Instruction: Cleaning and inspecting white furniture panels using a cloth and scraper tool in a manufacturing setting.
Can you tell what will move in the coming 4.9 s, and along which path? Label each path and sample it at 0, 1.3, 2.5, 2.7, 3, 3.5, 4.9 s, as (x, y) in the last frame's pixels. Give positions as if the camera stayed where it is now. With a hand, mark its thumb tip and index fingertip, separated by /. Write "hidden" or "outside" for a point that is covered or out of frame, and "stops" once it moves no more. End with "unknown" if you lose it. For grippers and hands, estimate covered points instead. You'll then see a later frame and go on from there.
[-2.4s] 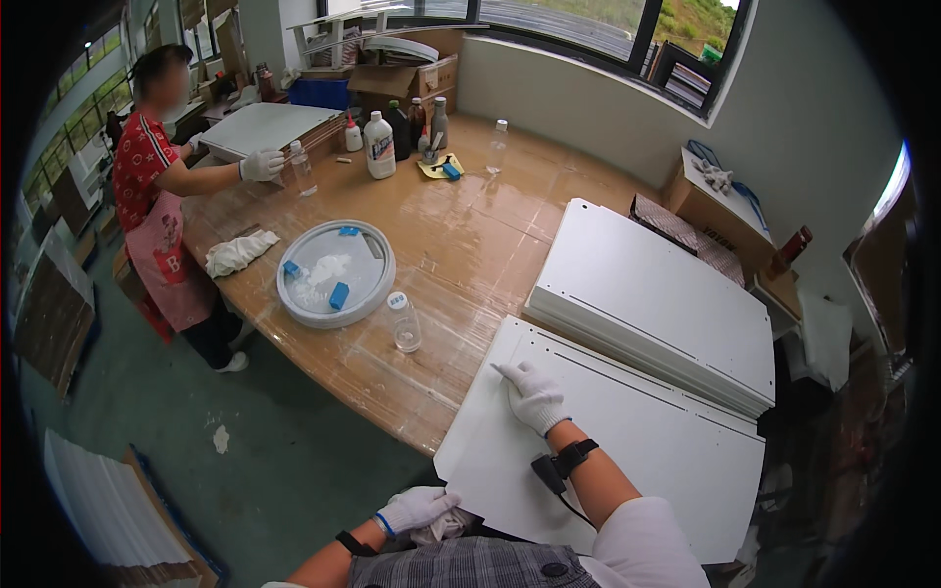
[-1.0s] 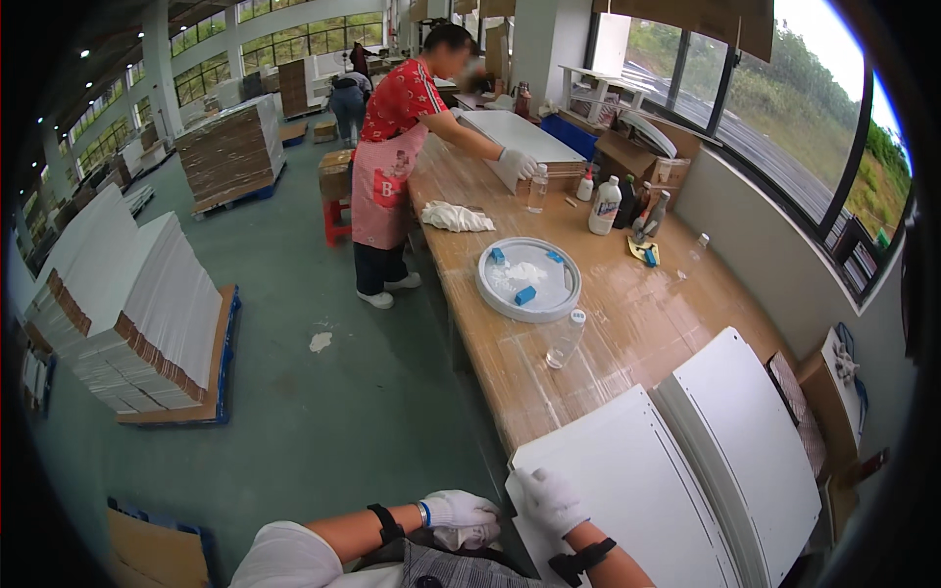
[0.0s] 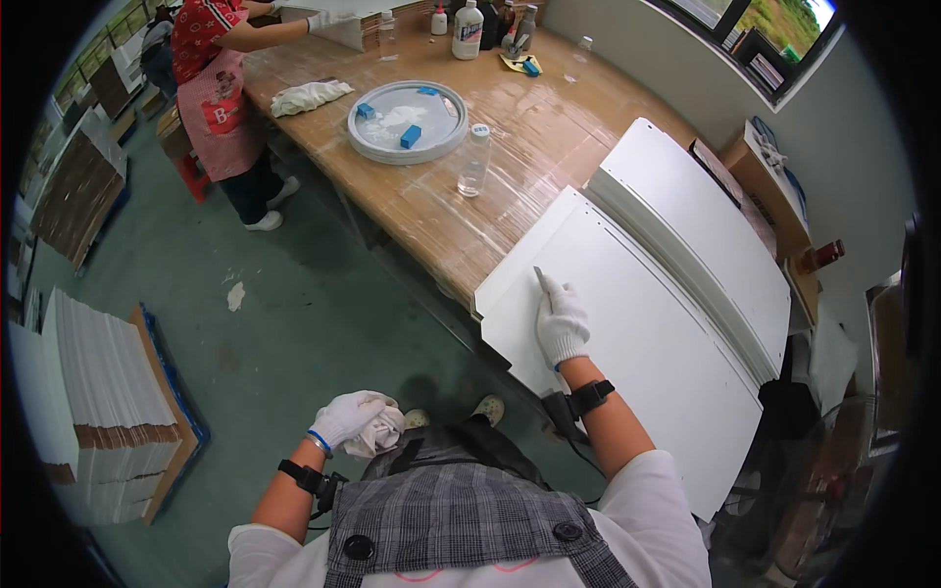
crumpled off-white cloth: (376, 431) (440, 431) (478, 390) (474, 392) (439, 387) (366, 393) (388, 387)
thin metal scraper blade: (540, 278) (559, 368) (637, 426) (631, 423) (702, 445) (513, 370) (577, 350)
left hand: (377, 406)/(386, 406) (455, 408)/(460, 406) (473, 351)/(483, 336) (467, 355)/(479, 341) (423, 349)/(436, 333) (341, 362)/(353, 340) (383, 363)/(391, 340)
right hand: (527, 313)/(515, 290) (573, 399)/(583, 367) (630, 451)/(647, 430) (633, 445)/(647, 425) (687, 449)/(703, 438) (529, 399)/(523, 374) (577, 365)/(576, 338)

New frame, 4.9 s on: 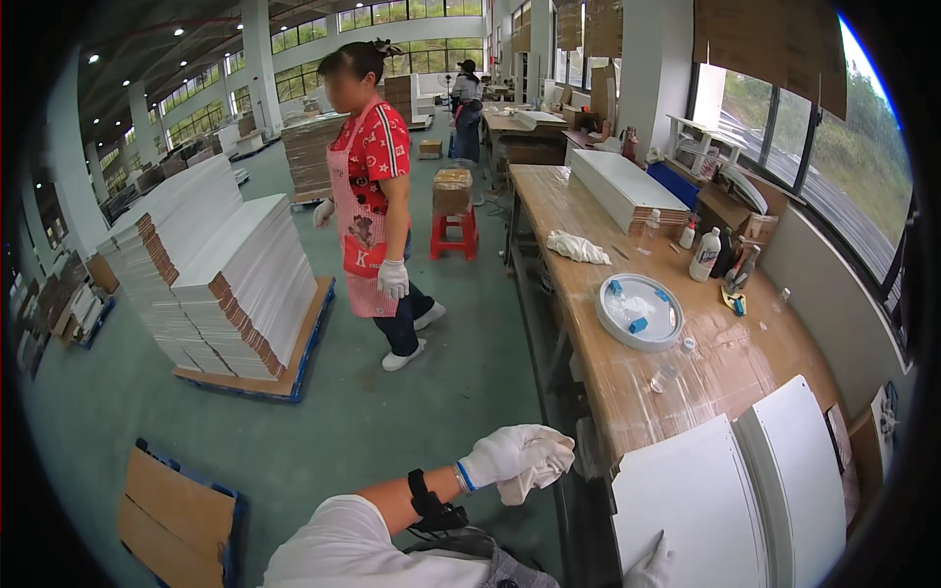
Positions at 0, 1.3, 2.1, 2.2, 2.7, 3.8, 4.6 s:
crumpled off-white cloth: (538, 469) (532, 468) (518, 464) (515, 464) (443, 469) (437, 509) (431, 503)
left hand: (551, 450)/(563, 442) (546, 445)/(556, 440) (530, 444)/(537, 437) (527, 443)/(534, 437) (444, 439)/(451, 429) (429, 477)/(435, 466) (425, 468)/(433, 458)
right hand: (650, 551)/(664, 530) (649, 553)/(660, 533) (640, 552)/(646, 530) (637, 552)/(643, 529) (607, 514)/(605, 495) (592, 486)/(588, 466) (598, 480)/(595, 459)

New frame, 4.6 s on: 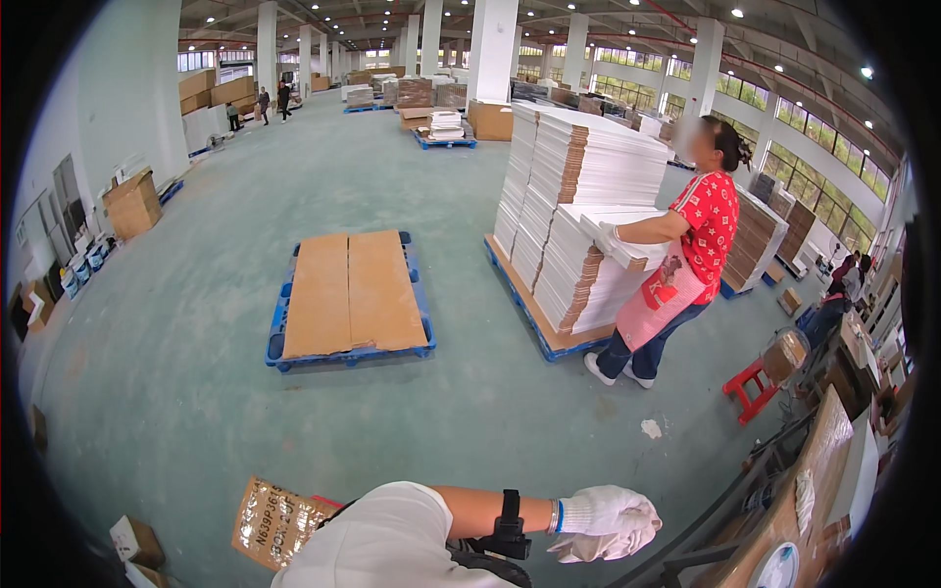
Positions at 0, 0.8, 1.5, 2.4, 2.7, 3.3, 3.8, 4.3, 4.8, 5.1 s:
crumpled off-white cloth: (609, 539) (609, 538) (611, 543) (627, 587) outside hidden outside stops
left hand: (649, 520)/(649, 519) (649, 517)/(650, 519) (649, 524)/(650, 527) (645, 583)/(659, 578) outside unknown

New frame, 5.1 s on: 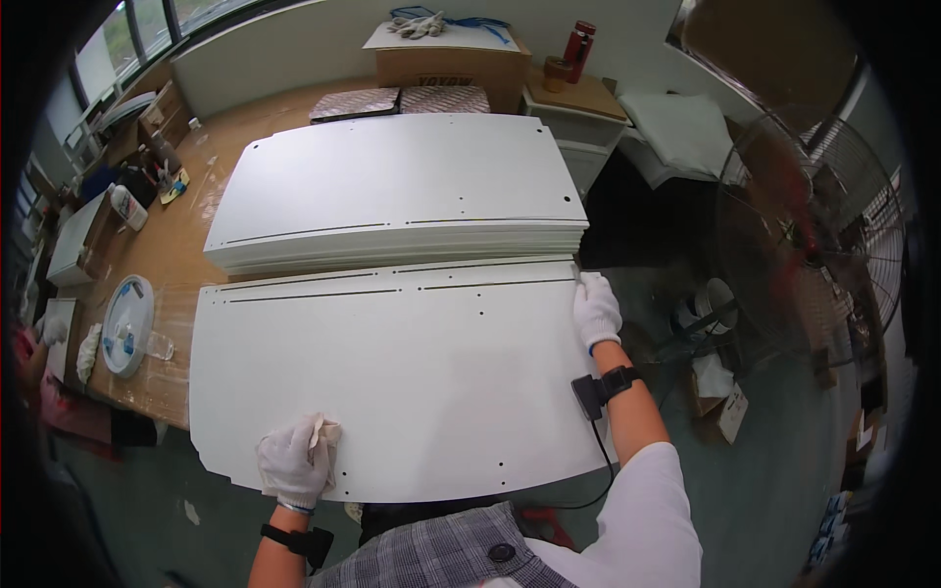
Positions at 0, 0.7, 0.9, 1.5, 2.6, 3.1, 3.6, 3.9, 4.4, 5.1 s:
crumpled off-white cloth: (324, 441) (306, 436) (305, 441) (310, 433) (165, 467) (177, 336) (210, 362) (197, 484) (151, 437) (248, 355)
thin metal scraper blade: (576, 270) hidden hidden hidden (175, 342) (178, 352) (182, 362) stops
white notched furniture panel: (400, 385) (400, 385) (400, 385) (387, 340) (275, 384) (275, 384) (275, 384) (275, 384) (275, 384) (347, 368)
left hand: (314, 439)/(310, 420) (335, 425)/(325, 413) (332, 431)/(321, 414) (329, 427)/(330, 407) (150, 452)/(154, 446) (175, 311)/(174, 305) (212, 371)/(212, 366) (201, 496)/(202, 492) (139, 424)/(136, 378) (237, 460)/(251, 469)
right hand: (587, 286)/(588, 279) (627, 277)/(633, 268) (596, 272)/(609, 263) (614, 275)/(615, 271) (177, 358)/(178, 356) (318, 408)/(317, 376) unknown

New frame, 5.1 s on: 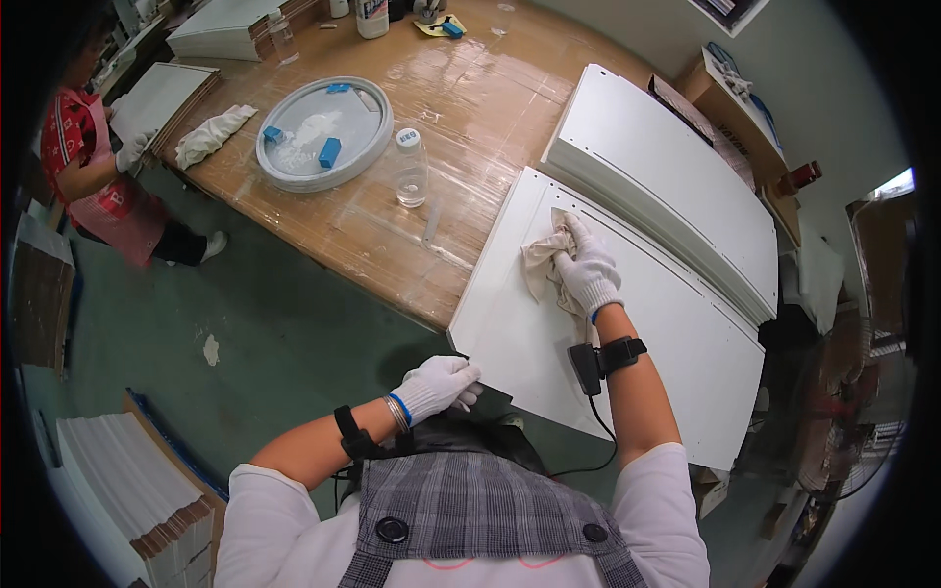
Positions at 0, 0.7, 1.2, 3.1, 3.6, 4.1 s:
crumpled off-white cloth: (548, 266) (529, 321) (654, 268) hidden hidden hidden
white notched furniture panel: (625, 326) (544, 253) stops
left hand: (478, 370)/(478, 383) (360, 317)/(367, 319) (497, 355)/(503, 307) (479, 356)/(450, 354) (485, 333)/(462, 342) (518, 341)/(517, 320)
right hand: (557, 256)/(570, 220) (526, 319)/(518, 281) (651, 289)/(665, 267) unknown

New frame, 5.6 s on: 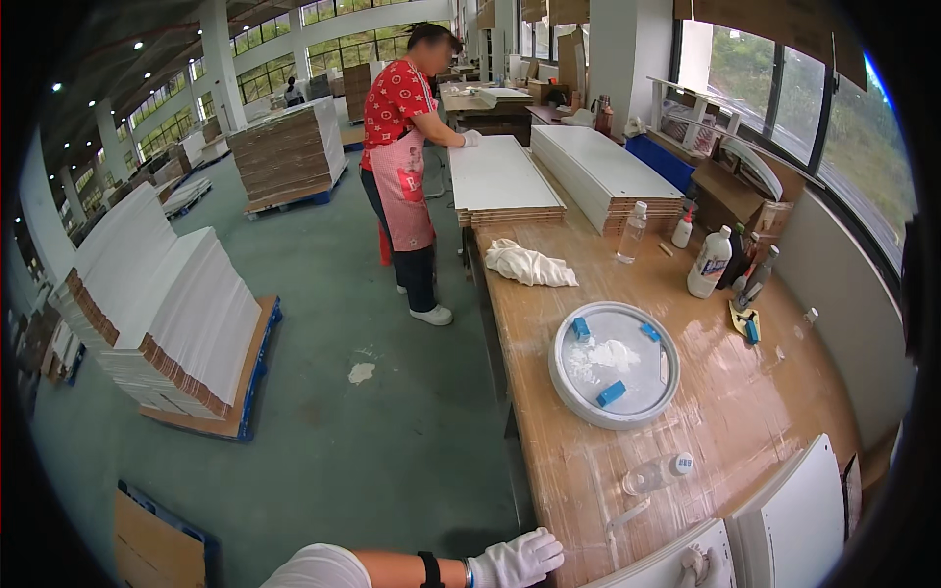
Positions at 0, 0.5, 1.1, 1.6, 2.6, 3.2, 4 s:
left hand: (546, 574)/(556, 561) (532, 437)/(534, 400) (533, 225)/(523, 173) (384, 256)/(370, 212) (426, 553)/(437, 525) (329, 467)/(331, 460) outside

